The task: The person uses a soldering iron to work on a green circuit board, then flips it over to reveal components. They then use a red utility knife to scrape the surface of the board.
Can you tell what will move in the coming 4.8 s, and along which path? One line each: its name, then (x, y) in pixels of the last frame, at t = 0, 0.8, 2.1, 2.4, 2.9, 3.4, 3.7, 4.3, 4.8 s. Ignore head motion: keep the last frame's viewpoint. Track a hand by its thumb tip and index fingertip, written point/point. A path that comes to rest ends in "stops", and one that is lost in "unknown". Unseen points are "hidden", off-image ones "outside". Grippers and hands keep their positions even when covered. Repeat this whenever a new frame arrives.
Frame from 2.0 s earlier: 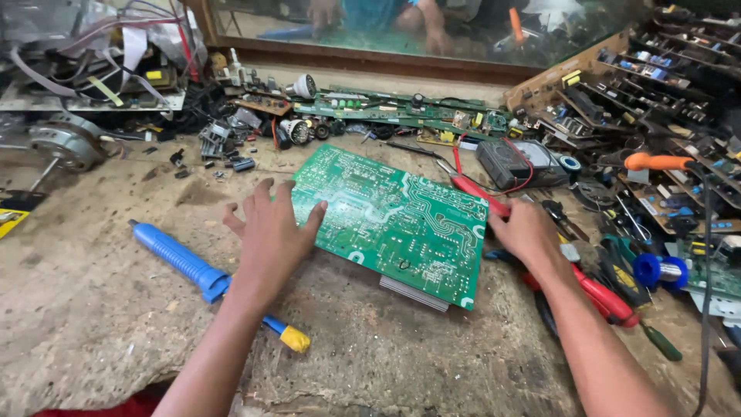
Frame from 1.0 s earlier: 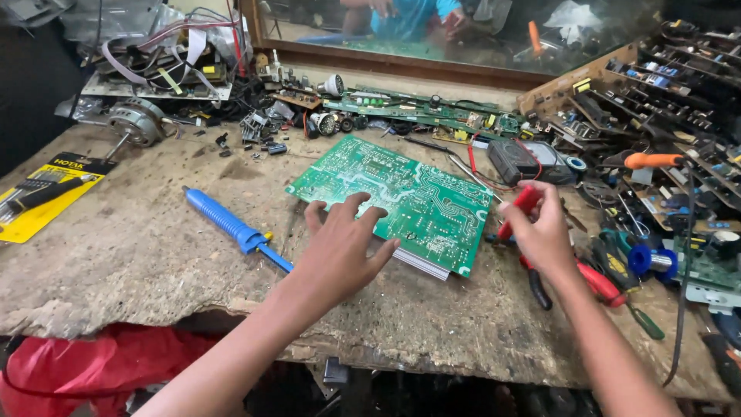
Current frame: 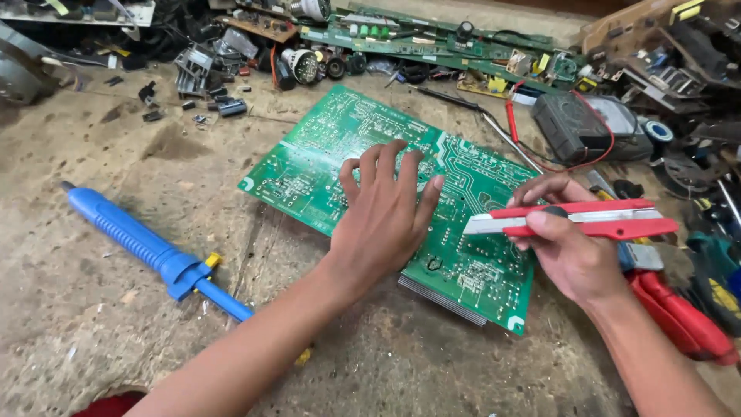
red utility knife: (573, 220) (579, 239) (574, 244) (574, 244) (575, 247) (571, 242) (571, 244) stops
left hand: (437, 183)/(420, 161) (419, 193)/(417, 176) stops
right hand: (530, 215)/(530, 200) (503, 236)/(503, 230) (501, 237)/(507, 233) (501, 237)/(506, 232) (501, 233)/(508, 232) (502, 229)/(506, 225) (501, 232)/(508, 226) (500, 228)/(508, 226) (500, 234)/(508, 232)

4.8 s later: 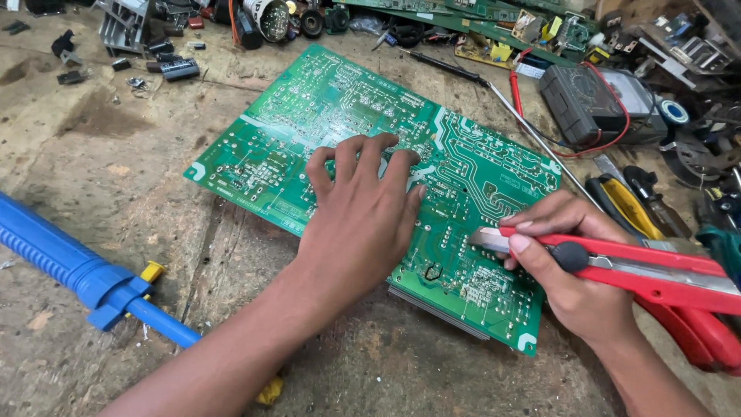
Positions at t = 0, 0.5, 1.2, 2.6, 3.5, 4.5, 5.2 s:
red utility knife: (608, 263) (607, 261) (608, 265) (607, 279) (620, 268) (633, 263) (637, 259)
right hand: (517, 239)/(527, 237) (514, 237)/(524, 234) (515, 241)/(527, 241) (514, 252)/(521, 250) (522, 242)/(539, 244) (531, 240)/(548, 243) (537, 239)/(551, 242)

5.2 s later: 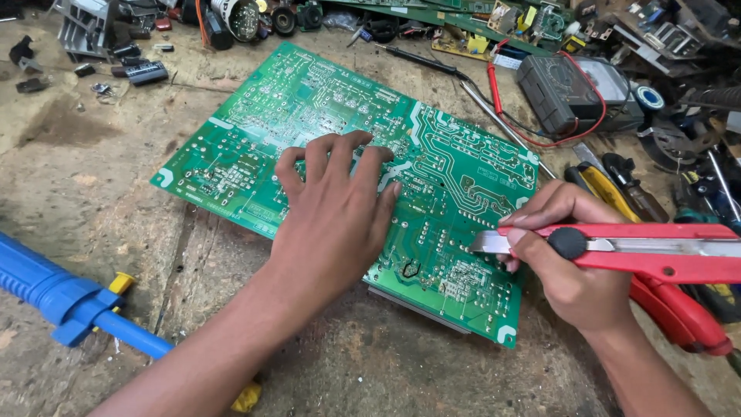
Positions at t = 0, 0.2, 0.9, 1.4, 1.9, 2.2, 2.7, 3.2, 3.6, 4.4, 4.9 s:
red utility knife: (608, 247) (610, 245) (615, 245) (610, 246) (609, 247) (605, 248) (604, 252) (605, 248) (599, 255) stops
right hand: (511, 231)/(524, 234) (512, 229)/(522, 233) (517, 229)/(528, 233) (512, 228)/(523, 232) (511, 227)/(522, 232) (509, 224)/(522, 228) (507, 230)/(520, 233) (508, 230)/(520, 231) (504, 228)/(516, 231) stops

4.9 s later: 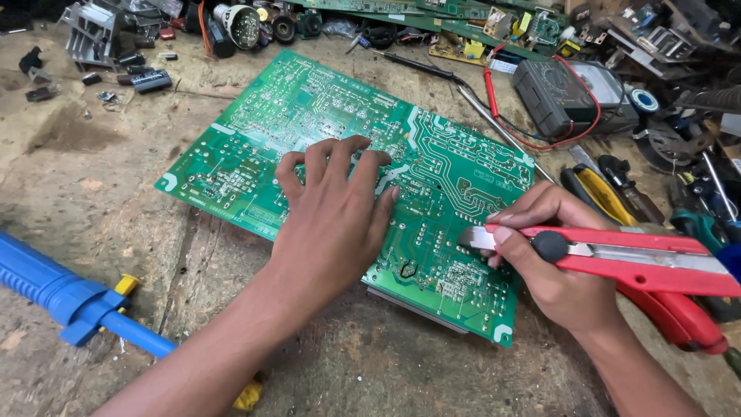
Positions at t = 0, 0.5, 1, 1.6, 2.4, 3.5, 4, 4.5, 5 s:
red utility knife: (589, 251) (596, 248) (596, 249) (603, 244) (602, 246) (594, 253) (585, 252) (591, 246) (596, 246)

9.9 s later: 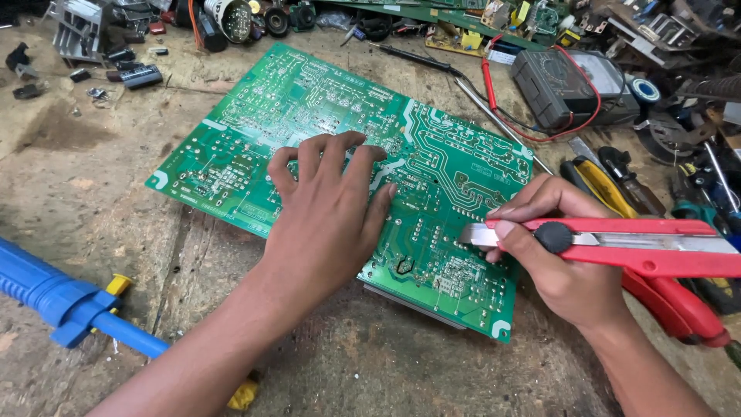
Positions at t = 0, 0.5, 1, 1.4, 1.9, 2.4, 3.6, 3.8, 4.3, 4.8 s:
right hand: (501, 222)/(508, 224) (501, 224)/(508, 226) (504, 223)/(516, 228) (498, 235)/(513, 238) (494, 237)/(507, 240) (496, 236)/(509, 237) (496, 238)/(514, 237) (496, 238)/(513, 237) (499, 239)/(510, 239) (497, 241)/(507, 240)

